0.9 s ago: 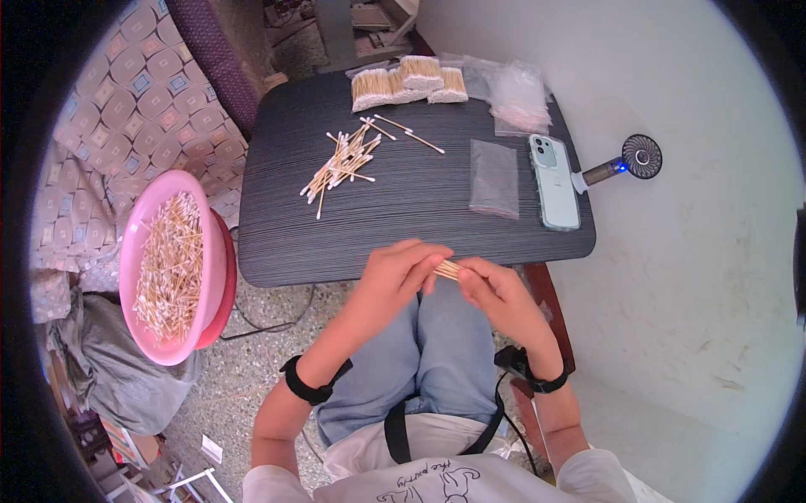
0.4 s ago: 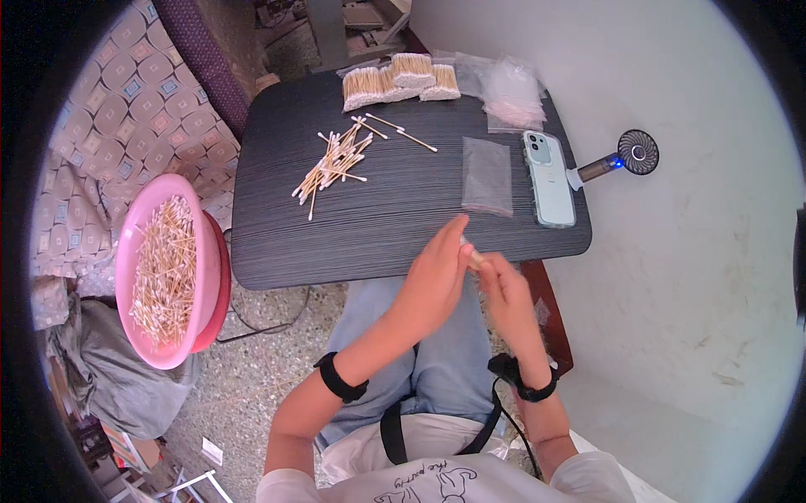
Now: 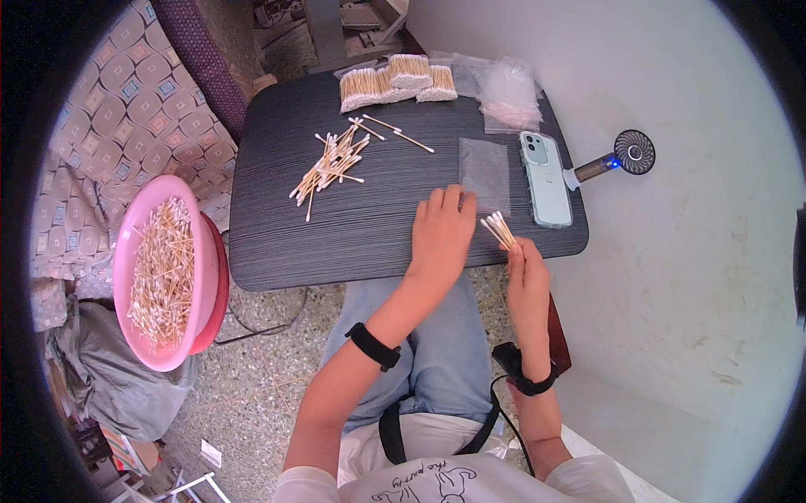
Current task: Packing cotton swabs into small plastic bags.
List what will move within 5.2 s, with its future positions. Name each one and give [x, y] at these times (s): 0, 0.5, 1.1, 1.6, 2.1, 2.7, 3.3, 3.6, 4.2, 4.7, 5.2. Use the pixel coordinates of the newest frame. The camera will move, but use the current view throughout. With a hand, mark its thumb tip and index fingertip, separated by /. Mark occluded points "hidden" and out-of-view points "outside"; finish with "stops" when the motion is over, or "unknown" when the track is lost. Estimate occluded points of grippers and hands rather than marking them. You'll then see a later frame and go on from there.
small bunch of cotton swabs: [501, 233] [496, 226] [484, 224] [464, 230] [458, 233] [458, 242] [467, 241] [462, 245] [462, 215] [465, 217] [447, 206]
small clear zip bag: [485, 176] [469, 180] [482, 183] [448, 195] [444, 205] [464, 221] [478, 239] [484, 244] [475, 205] [488, 213] [465, 202]
left hand: [468, 218]/[469, 195] [470, 222]/[467, 216] [481, 247]/[466, 225] [472, 233]/[477, 217] [468, 236]/[480, 219] [450, 231]/[459, 216] [442, 223]/[459, 220] [450, 230]/[457, 225] [450, 236]/[425, 195] [460, 278]/[474, 269] [461, 280]/[474, 275]
right hand: [515, 245]/[505, 248] [509, 238]/[502, 235] [496, 235]/[480, 228] [485, 248]/[487, 224] [492, 253]/[494, 238] [510, 249]/[516, 232] [494, 257]/[494, 220] [484, 263]/[485, 232] [501, 188]/[491, 187] [509, 213]/[512, 160] [487, 209]/[496, 184]

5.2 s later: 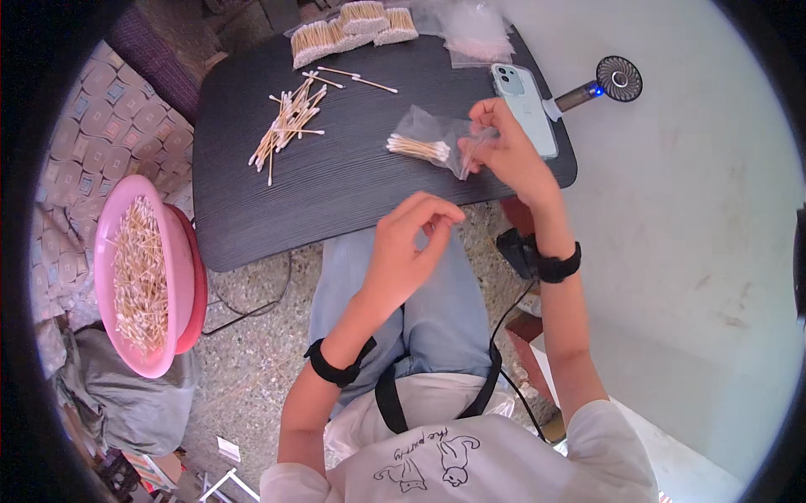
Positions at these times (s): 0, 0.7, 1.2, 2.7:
small bunch of cotton swabs: [418, 148] [395, 139] stops
small clear zip bag: [437, 141] [411, 129] stops
left hand: [442, 224]/[456, 217] [534, 310]/[530, 242] [509, 309]/[505, 261] [528, 302]/[507, 295]
right hand: [463, 147]/[469, 119] [442, 127]/[447, 90] [438, 157]/[433, 133] [457, 183]/[439, 176]

